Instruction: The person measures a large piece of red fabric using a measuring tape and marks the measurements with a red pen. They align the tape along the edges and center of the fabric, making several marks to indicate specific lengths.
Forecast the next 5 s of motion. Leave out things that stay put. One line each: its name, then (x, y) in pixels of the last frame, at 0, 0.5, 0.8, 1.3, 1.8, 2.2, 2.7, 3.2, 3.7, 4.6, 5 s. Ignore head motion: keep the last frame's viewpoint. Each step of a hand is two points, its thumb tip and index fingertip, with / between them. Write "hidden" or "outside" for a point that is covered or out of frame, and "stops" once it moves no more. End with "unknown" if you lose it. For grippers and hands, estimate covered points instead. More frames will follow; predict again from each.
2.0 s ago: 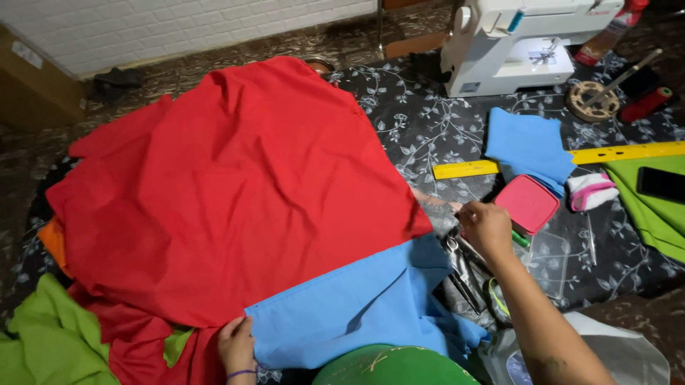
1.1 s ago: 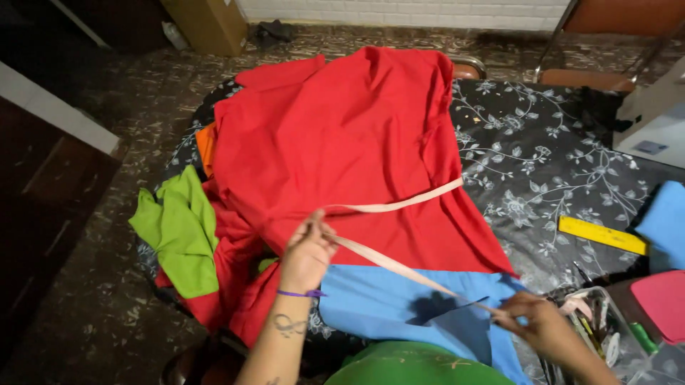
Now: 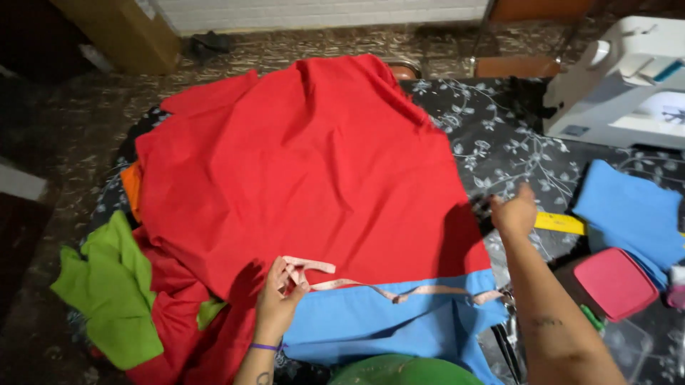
pink measuring tape: (342, 283) (358, 288) (397, 311) (378, 292) (392, 314) (379, 279) (353, 237) (377, 196) (388, 183) stops
left hand: (305, 284)/(279, 259) (411, 333)/(412, 287) (398, 311)/(398, 317) (371, 283)/(372, 290) (387, 312)/(384, 309) (359, 274)/(331, 283) (319, 222)/(312, 233) (436, 260)/(454, 255) (469, 271)/(459, 269) (478, 261)/(483, 265) (481, 261)/(485, 265)
right hand: (494, 196)/(522, 185) (445, 302)/(442, 297) (431, 326)/(432, 330) (445, 348)/(439, 327) (436, 343)/(436, 347) (477, 311)/(470, 295) (524, 314)/(507, 294) (451, 296)/(450, 278) (475, 295)/(479, 294) (469, 296)/(493, 281) (466, 296)/(493, 279)

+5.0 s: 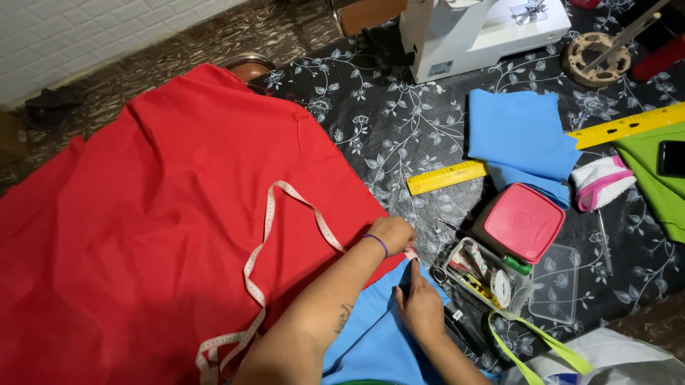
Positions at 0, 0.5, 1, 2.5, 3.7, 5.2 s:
pink measuring tape: (270, 214) (278, 191) (366, 204) (366, 189) (360, 186) (368, 195)
left hand: (399, 244)/(405, 246) (378, 222)/(377, 220) (310, 158)/(317, 162) (309, 131)/(318, 131) (322, 140)/(324, 133) (326, 142)/(328, 135)
right hand: (397, 288)/(416, 259) (400, 288)/(418, 259) (401, 288)/(419, 259) (401, 291)/(421, 261) (399, 286)/(417, 259) (467, 272)/(470, 259)

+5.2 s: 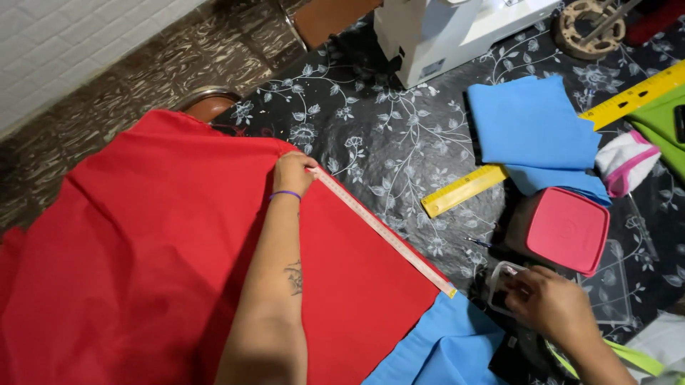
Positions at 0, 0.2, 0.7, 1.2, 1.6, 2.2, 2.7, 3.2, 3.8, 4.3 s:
pink measuring tape: (375, 225) (375, 224) (359, 209) (344, 194) (343, 192) (354, 203) (320, 172) stops
red pen: (514, 278) (524, 274) (404, 227) (367, 208) (367, 205) (385, 188) (353, 180) (342, 193) stops
red pen cap: hidden hidden (443, 224) (369, 205) (370, 200) (379, 185) stops
right hand: (512, 299)/(510, 282) (529, 283)/(529, 273) (415, 226)/(425, 203) (360, 212)/(360, 216) (366, 210)/(362, 208) (392, 193)/(386, 168) (328, 172)/(323, 172) (323, 185)/(325, 182) (320, 187)/(322, 186) (316, 189)/(318, 188)

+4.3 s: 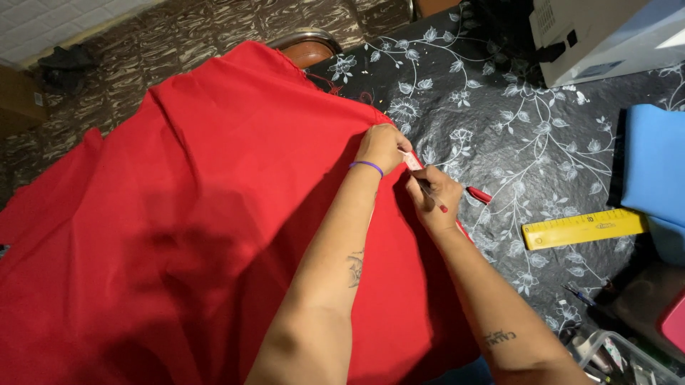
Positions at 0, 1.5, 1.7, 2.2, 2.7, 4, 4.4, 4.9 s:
pink measuring tape: (411, 160) (409, 160) (410, 160) (409, 160) (409, 160) (412, 155) (381, 210) outside
red pen: (430, 195) (431, 189) (431, 190) (431, 191) (454, 174) (457, 167) (438, 228) outside
left hand: (401, 156)/(410, 152) (399, 157)/(409, 153) (399, 157)/(409, 153) (399, 157)/(408, 152) (400, 155)/(408, 151) (403, 150)/(412, 147) (399, 179)/(405, 177) outside
right hand: (407, 178)/(410, 177) (412, 170)/(417, 178) (411, 171)/(416, 178) (410, 171)/(415, 179) (431, 161)/(430, 165) (435, 156)/(433, 158) (413, 219)/(424, 212) outside

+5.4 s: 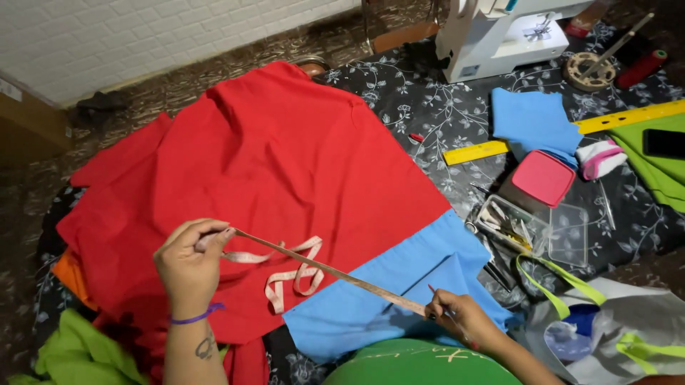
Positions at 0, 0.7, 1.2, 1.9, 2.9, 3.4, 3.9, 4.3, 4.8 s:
pink measuring tape: (294, 260) (326, 250) (327, 204) (304, 190) (310, 201) (310, 206) (308, 196) (321, 168) (341, 177)
red pen: (449, 314) (458, 295) (425, 272) (399, 231) (397, 246) (396, 252) stops
large light blue fabric: (391, 294) (391, 294) (391, 294) (409, 282) (417, 276) (424, 201) stops
left hand: (231, 226)/(228, 227) (276, 223)/(278, 216) (302, 169)/(307, 162) (381, 266)/(373, 248) (395, 281)/(392, 278) (384, 266)/(382, 264) (380, 229)/(375, 234) (360, 193)/(355, 197) (327, 145)/(324, 146)
right hand: (432, 315)/(442, 317) (443, 295)/(450, 295) (414, 274)/(417, 268) (393, 230)/(390, 230) (389, 250)/(388, 242) (392, 256)/(390, 249) (392, 250)/(393, 242) (398, 254)/(395, 245) (395, 257)/(396, 249)

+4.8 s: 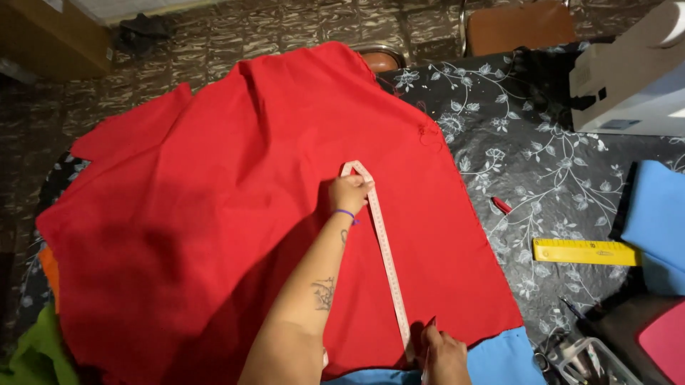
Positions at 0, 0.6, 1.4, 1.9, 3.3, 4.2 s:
pink measuring tape: (380, 230) (375, 227) (376, 228) (371, 222) (369, 223) (358, 185)
red pen: (428, 353) (431, 352) (436, 349) (407, 266) (395, 192) (379, 193)
left hand: (373, 185)/(368, 182) (363, 175)/(357, 182) (369, 206)/(361, 177) (368, 207)/(359, 175) (363, 210)/(358, 178) (361, 212)/(358, 178)
right hand: (421, 355)/(425, 348) (423, 361)/(429, 344) (423, 368)/(433, 334) (408, 262)/(398, 251) (376, 183)/(379, 191) (359, 185)/(363, 192)

